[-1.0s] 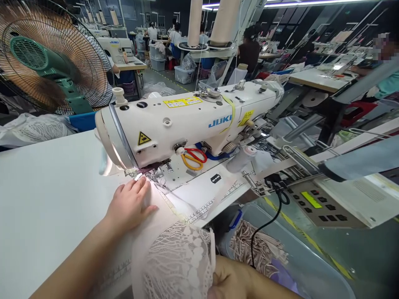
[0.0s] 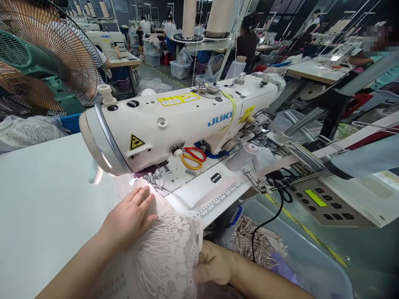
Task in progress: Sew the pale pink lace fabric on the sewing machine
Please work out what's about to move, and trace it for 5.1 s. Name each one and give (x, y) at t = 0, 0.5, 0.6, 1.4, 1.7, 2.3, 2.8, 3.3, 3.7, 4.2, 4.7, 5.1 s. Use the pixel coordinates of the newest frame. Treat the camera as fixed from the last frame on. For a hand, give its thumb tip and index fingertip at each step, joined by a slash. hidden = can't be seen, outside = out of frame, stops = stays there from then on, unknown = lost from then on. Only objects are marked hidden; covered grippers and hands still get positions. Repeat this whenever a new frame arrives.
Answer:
pale pink lace bra piece: (163, 248) (156, 239) (155, 238) (155, 229) (154, 230) (150, 230) (144, 227) (140, 225) (137, 224) (141, 229) (140, 229) (138, 227)
left hand: (156, 215)/(152, 196) (156, 211)/(152, 195) (155, 210)/(152, 194) (137, 209)/(149, 195) (131, 206)/(147, 195) (130, 205)/(149, 195) (129, 200)/(146, 189) (126, 198)/(143, 187) (127, 195)/(144, 185) (143, 205)/(145, 187) (141, 203)/(145, 186) (140, 199)/(144, 186)
right hand: (198, 277)/(179, 292) (182, 256)/(163, 273) (179, 253)/(164, 270) (173, 231)/(175, 245) (191, 235)/(180, 216) (178, 223)/(171, 218) (171, 226)/(165, 220) (166, 224)/(161, 219) (163, 224)/(157, 216) (162, 226)/(157, 216) (162, 234)/(154, 219) (161, 238)/(153, 219)

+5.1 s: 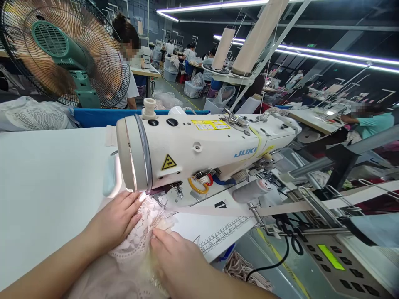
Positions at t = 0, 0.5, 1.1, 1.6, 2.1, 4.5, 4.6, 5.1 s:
pale pink lace bra piece: (132, 249) (128, 245) (116, 228) (111, 226) (109, 217) (94, 245) (99, 246) (121, 243)
left hand: (140, 215)/(145, 199) (138, 207)/(139, 204) (143, 233)/(151, 221) (138, 242)/(159, 230) (138, 229)/(155, 220) (112, 220)/(105, 231) (117, 214)/(110, 223) (132, 194)/(122, 202)
right hand: (156, 269)/(150, 242) (151, 265)/(147, 238) (175, 233)/(162, 220) (176, 241)/(164, 233) (170, 233)/(159, 224) (163, 250)/(154, 229) (157, 258)/(149, 232) (146, 257)/(145, 253)

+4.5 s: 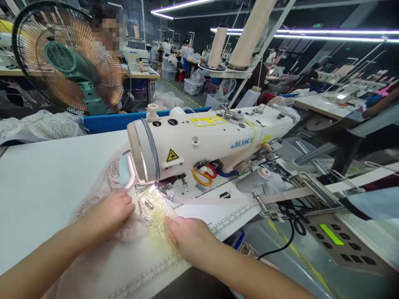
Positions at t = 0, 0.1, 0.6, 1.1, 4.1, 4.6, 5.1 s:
pale pink lace bra piece: (115, 233) (119, 233) (138, 229) (140, 218) (129, 196) (132, 197) (129, 195)
left hand: (128, 212)/(123, 221) (132, 206)/(127, 214) (143, 188)/(136, 196) (145, 186)/(139, 193) unknown
right hand: (174, 236)/(165, 219) (169, 242)/(161, 221) (160, 242)/(158, 239) (155, 243)/(153, 240) (159, 220)/(158, 222) (161, 228)/(163, 229) (162, 223)/(164, 226)

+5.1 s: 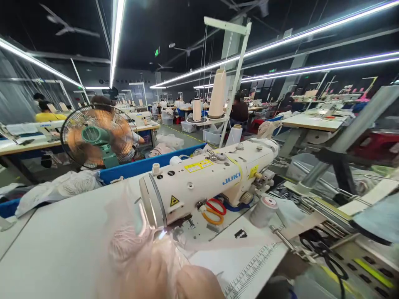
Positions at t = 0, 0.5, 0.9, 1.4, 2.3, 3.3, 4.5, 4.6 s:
pale pink lace bra piece: (142, 249) (144, 270) (148, 264) (144, 261) (141, 261) (141, 263) (140, 268) (140, 267)
left hand: (155, 284)/(164, 267) (169, 298)/(169, 264) (173, 287)/(170, 256) (183, 291)/(174, 252) (187, 283)/(177, 251) (186, 276)/(177, 251) (183, 272)/(177, 251) (183, 272)/(176, 249)
right hand: (180, 286)/(183, 291) (185, 289)/(187, 298) (189, 289)/(182, 273) (192, 297)/(180, 266) (189, 298)/(179, 277) (191, 294)/(181, 276) (189, 284)/(181, 265) (189, 282)/(180, 263)

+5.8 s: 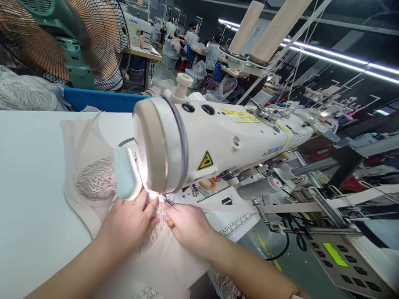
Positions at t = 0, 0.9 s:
pale pink lace bra piece: (118, 212) (135, 216)
left hand: (152, 212)/(155, 198) (139, 215)/(140, 188)

